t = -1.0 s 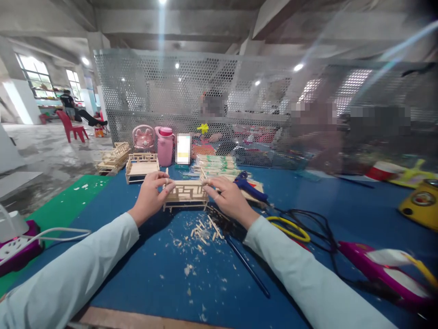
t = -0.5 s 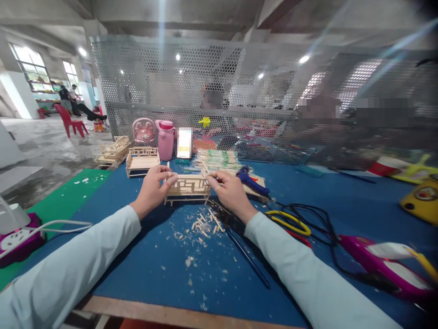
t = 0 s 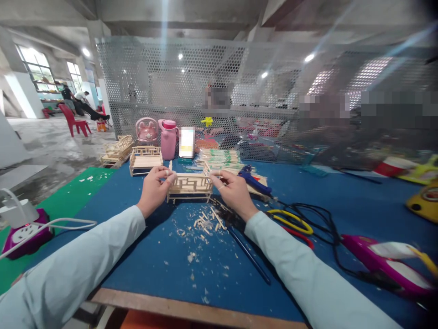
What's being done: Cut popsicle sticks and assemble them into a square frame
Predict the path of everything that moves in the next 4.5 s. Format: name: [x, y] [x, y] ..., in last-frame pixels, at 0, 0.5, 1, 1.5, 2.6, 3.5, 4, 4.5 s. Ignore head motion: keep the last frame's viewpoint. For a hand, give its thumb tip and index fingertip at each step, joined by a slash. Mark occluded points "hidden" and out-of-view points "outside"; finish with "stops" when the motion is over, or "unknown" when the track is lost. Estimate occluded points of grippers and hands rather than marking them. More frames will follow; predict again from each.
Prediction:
wooden stick frame model with lattice rails: [190, 186] [190, 186] [190, 186] [190, 186] [190, 186] [186, 189] [180, 188] [182, 189]
left hand: [175, 175]/[176, 177] [176, 176]/[178, 177] [174, 177]/[177, 174] [164, 170]/[168, 169] [203, 218]/[199, 217] unknown
right hand: [213, 177]/[209, 177] [212, 176]/[208, 179] [245, 168]/[242, 168] [224, 182]/[220, 177] [217, 187]/[212, 179] [213, 176]/[203, 178] [211, 180]/[204, 179] [235, 158]/[229, 155]

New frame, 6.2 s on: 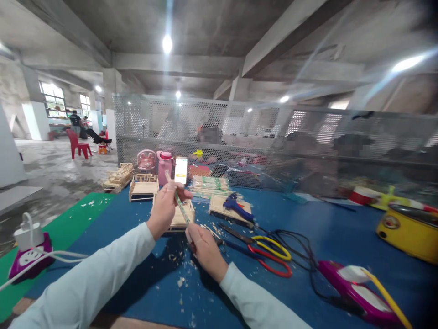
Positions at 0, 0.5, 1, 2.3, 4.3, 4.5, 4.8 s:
thin wooden stick: [179, 202] [173, 208] [167, 217] [213, 198] [220, 200] [217, 213] [199, 218]
thin wooden stick: hidden hidden [170, 220] [211, 199] [218, 201] [215, 214] [196, 225]
clear and green plastic stick wrapper: [183, 212] [186, 221] [238, 203] [256, 211] hidden hidden [284, 272]
left hand: [177, 182]/[185, 190] [170, 180]/[176, 182] [154, 176]/[158, 185] [195, 234]/[194, 236] [189, 235]/[194, 225] [181, 229]/[189, 219] [173, 225]/[184, 220]
right hand: [188, 223]/[191, 242] [189, 223]/[196, 239] [241, 201]/[236, 210] [217, 209]/[216, 219] [221, 210]/[223, 210] [216, 208]/[215, 209] [202, 234]/[200, 221]

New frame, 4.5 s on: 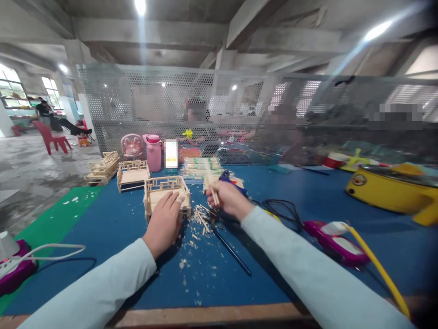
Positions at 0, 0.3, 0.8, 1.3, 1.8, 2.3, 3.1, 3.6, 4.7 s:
thin wooden stick: [213, 190] [195, 198] [201, 195] [198, 185] [180, 166] [168, 172] [168, 174] [166, 174] [167, 170]
thin wooden stick: [211, 192] [193, 205] [190, 228] stops
left hand: [179, 212]/[186, 200] [170, 208]/[180, 202] [177, 205]/[176, 198] [176, 199]/[173, 191] [150, 169]/[154, 172] [151, 170]/[154, 172] [155, 172]/[156, 176] stops
right hand: [211, 186]/[211, 187] [200, 212]/[196, 201] [217, 201]/[215, 206] [200, 195]/[203, 205] [192, 169]/[187, 169] [189, 172]/[183, 173] [182, 173]/[180, 175] stops

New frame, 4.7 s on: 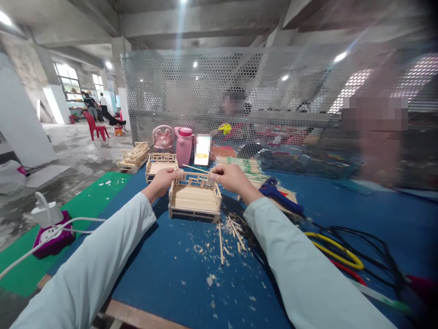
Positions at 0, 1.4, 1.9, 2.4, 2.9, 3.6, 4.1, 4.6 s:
thin wooden stick: [197, 169] [197, 167] [198, 169] [196, 173] [195, 173] [214, 180] [236, 234] [251, 211]
left hand: [187, 172]/[185, 175] [185, 168]/[184, 173] [180, 165]/[183, 169] [178, 163]/[183, 169] [181, 166]/[184, 170] [192, 154]/[198, 154] [234, 240]/[231, 253] [232, 226]/[226, 241]
right hand: [211, 175]/[210, 179] [208, 183]/[207, 184] [214, 172]/[213, 175] [213, 174]/[211, 177] [211, 174]/[208, 178] [231, 179]/[231, 185] [246, 240]/[243, 244] [273, 259]/[274, 265]

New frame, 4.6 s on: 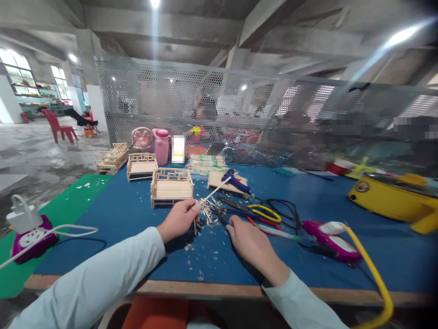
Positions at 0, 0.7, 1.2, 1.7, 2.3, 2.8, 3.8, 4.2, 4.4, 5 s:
dark blue-handled cutting pliers: [224, 219] [235, 209] [223, 216] [219, 213] [223, 218] [226, 229] stops
thin wooden stick: [214, 191] [243, 207] [217, 184] [208, 195] [205, 211] [191, 169] [175, 168] stops
left hand: [201, 204]/[198, 216] [226, 220]/[221, 230] [211, 203]/[204, 215] [214, 211]/[211, 224] [203, 217]/[206, 226] [185, 164]/[185, 157] [169, 167]/[167, 172] [168, 167]/[167, 172] [159, 158]/[163, 164] [170, 165]/[169, 170]
right hand: [230, 224]/[231, 229] [224, 235]/[213, 203] [240, 236]/[218, 208] [236, 225]/[224, 206] [223, 225]/[229, 206] [194, 172]/[192, 175] [188, 158]/[184, 164] [184, 168]/[182, 171] stops

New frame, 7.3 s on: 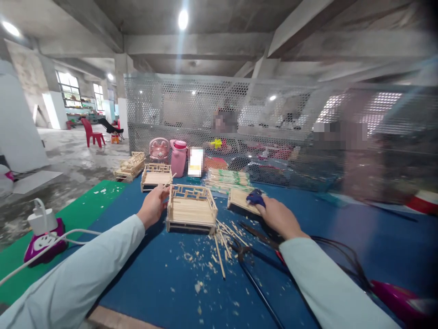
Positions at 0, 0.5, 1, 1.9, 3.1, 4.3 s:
wooden stick frame model with lattice rails: [192, 209] [198, 215] stops
blue hot glue gun: [257, 198] [261, 196] [256, 182] [233, 190] [216, 188] [251, 180]
thin wooden stick: [171, 180] [176, 188] [178, 189] stops
left hand: [165, 182]/[171, 188] [169, 188]/[176, 192] [170, 189]/[177, 193] [172, 188]/[177, 194] stops
right hand: [257, 203]/[260, 199] [254, 200]/[262, 190] [253, 185]/[252, 185] [234, 194]/[237, 199] [219, 195]/[214, 187] [245, 185]/[250, 181]

